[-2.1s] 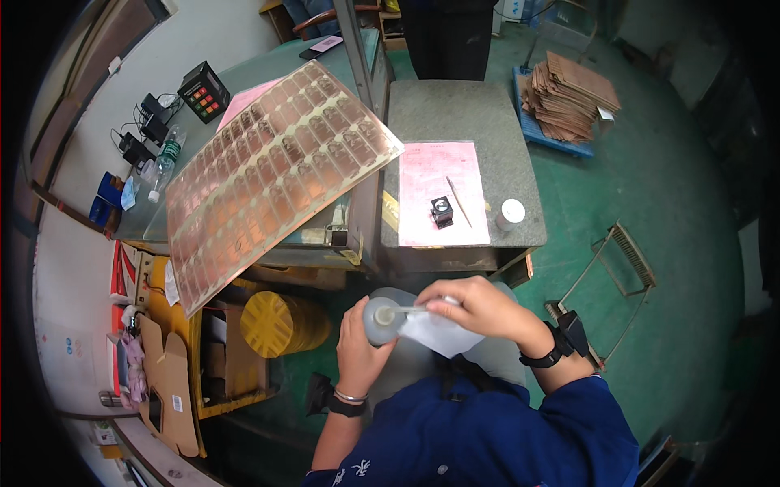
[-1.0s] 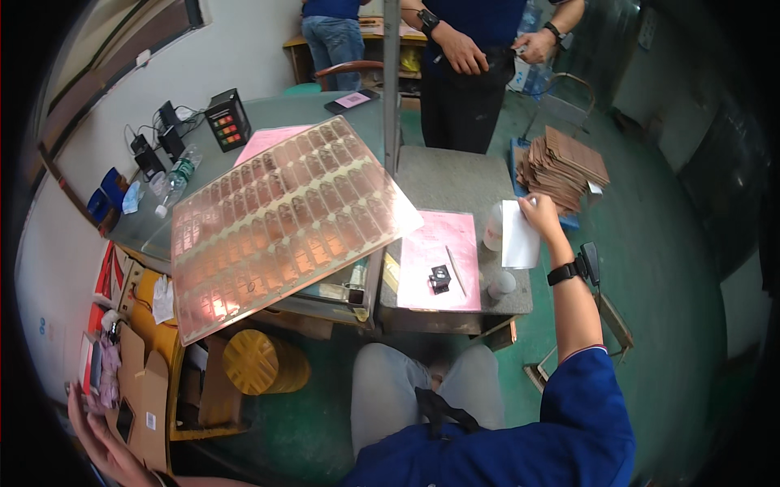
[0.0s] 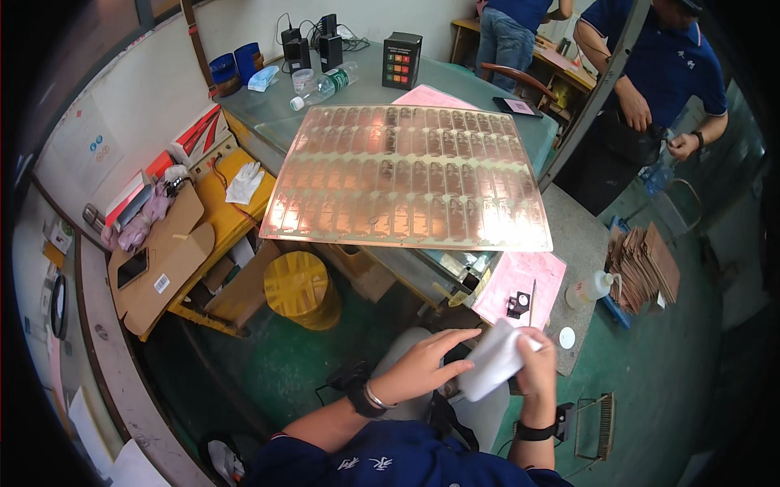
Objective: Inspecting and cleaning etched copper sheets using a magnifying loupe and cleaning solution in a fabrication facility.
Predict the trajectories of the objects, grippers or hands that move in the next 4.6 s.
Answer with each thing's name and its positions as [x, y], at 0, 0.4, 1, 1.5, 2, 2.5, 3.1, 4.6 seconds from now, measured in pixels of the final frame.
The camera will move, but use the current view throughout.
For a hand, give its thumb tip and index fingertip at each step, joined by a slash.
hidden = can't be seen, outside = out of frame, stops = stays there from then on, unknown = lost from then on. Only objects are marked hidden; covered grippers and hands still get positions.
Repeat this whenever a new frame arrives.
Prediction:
white wiping cloth: [494, 359] [448, 364] [420, 353] [438, 387] [455, 415] [533, 309] [389, 233] [383, 256]
large etched copper sheet: [408, 170] [408, 170] [408, 170] [408, 170] [408, 170] [407, 183] [409, 191] [411, 196]
left hand: [472, 366]/[476, 330] [437, 371]/[441, 355] [410, 361]/[407, 340] [427, 386]/[426, 378] [454, 392]/[467, 366] [332, 242]/[348, 239] [355, 250]/[368, 249] [356, 252]/[367, 247]
right hand: [518, 339]/[516, 331] [468, 349]/[466, 342] [436, 350]/[434, 347] [444, 386]/[446, 380] [452, 425]/[457, 421] [530, 298]/[533, 290] [392, 230]/[389, 219] [383, 270]/[379, 243]

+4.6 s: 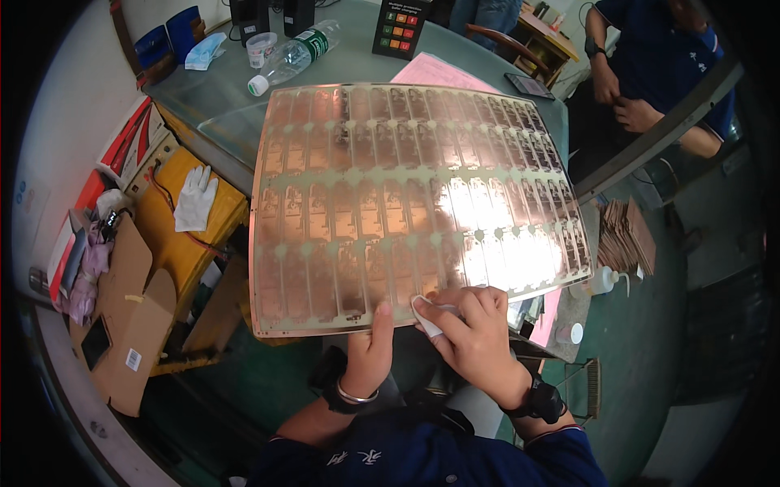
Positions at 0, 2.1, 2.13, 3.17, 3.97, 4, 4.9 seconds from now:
white wiping cloth: [429, 317] hidden hidden [458, 326] [468, 320] [467, 320] [466, 384]
large etched copper sheet: [417, 197] [416, 189] [416, 188] [406, 202] [393, 217] [394, 216] [433, 189]
black folding magnifying loupe: hidden [563, 310] [573, 309] [424, 287] [423, 285] stops
left hand: [386, 308]/[395, 294] [365, 295]/[371, 279] [365, 296]/[370, 279] [417, 355]/[406, 349] [414, 363]/[424, 335] [416, 362]/[427, 334] [459, 370]/[471, 356]
right hand: [429, 330]/[424, 302] [553, 313]/[557, 313] [563, 315]/[566, 313] [423, 331]/[446, 293] [429, 326]/[450, 298] [429, 326]/[450, 298] [530, 362]/[544, 345]

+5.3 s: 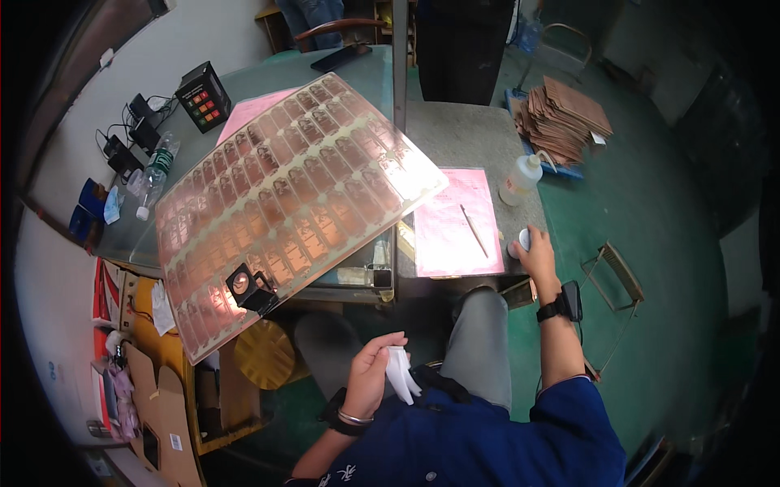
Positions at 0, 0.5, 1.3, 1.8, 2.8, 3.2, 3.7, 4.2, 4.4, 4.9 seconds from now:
white wiping cloth: [401, 373] hidden hidden [409, 359] [433, 304] [439, 340] [438, 332] [441, 322] [439, 323] [433, 326]
small paste jar: [519, 246] [441, 341] [440, 384] [436, 306] [445, 252] [450, 247] stops
white jar lid with silvery inside: [526, 239] [451, 330] [456, 384] [525, 297] [529, 299] [495, 312] [463, 319] [462, 312] [460, 308] [455, 309]
left hand: [386, 349]/[400, 335] [447, 349]/[435, 317] [439, 408]/[458, 389] [449, 324]/[437, 300] [448, 269]/[429, 242] [465, 335]/[456, 292] [466, 341]/[456, 301] [463, 329]/[457, 293] [461, 327]/[457, 291] [452, 328]/[452, 292]
right hand: [514, 244]/[530, 224] [437, 338]/[452, 313] [465, 402]/[449, 372] [524, 322]/[529, 274] [534, 317]/[538, 281] [503, 328]/[500, 294] [471, 333]/[469, 301] [476, 259]/[469, 248] [468, 254]/[460, 250] [492, 228]/[489, 225]

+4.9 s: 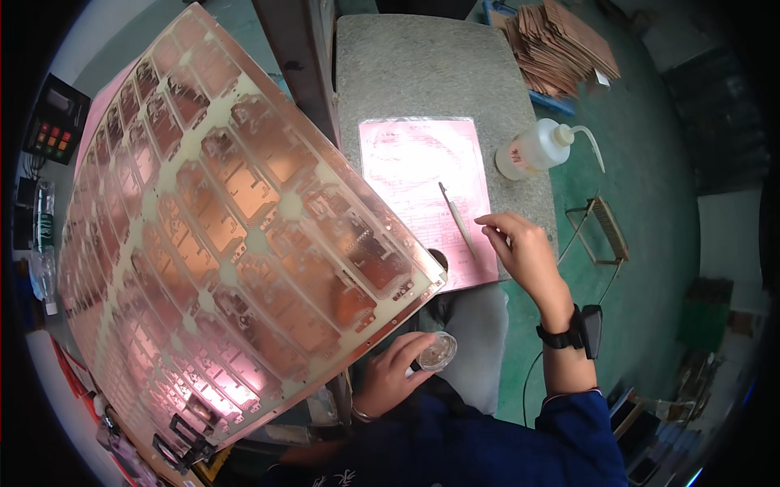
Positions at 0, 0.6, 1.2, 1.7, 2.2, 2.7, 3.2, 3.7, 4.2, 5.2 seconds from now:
white wiping cloth: [410, 381] [402, 386] [427, 442] [423, 450] stops
white jar lid with silvery inside: [436, 351] [426, 359] [456, 417] [454, 425] stops
slim white-handled scalpel: [459, 223] [488, 209] [539, 431] [530, 435] [530, 435] [532, 435] [532, 434] [533, 430] stops
left hand: [433, 370]/[432, 336] [430, 379]/[408, 345] [462, 430]/[447, 402] [459, 439]/[445, 413] unknown
right hand: [491, 232]/[486, 225] [489, 219]/[484, 204] [509, 435]/[513, 429] [485, 441]/[499, 434] [486, 439]/[498, 434] [488, 440]/[500, 434] [491, 438]/[506, 433] stops

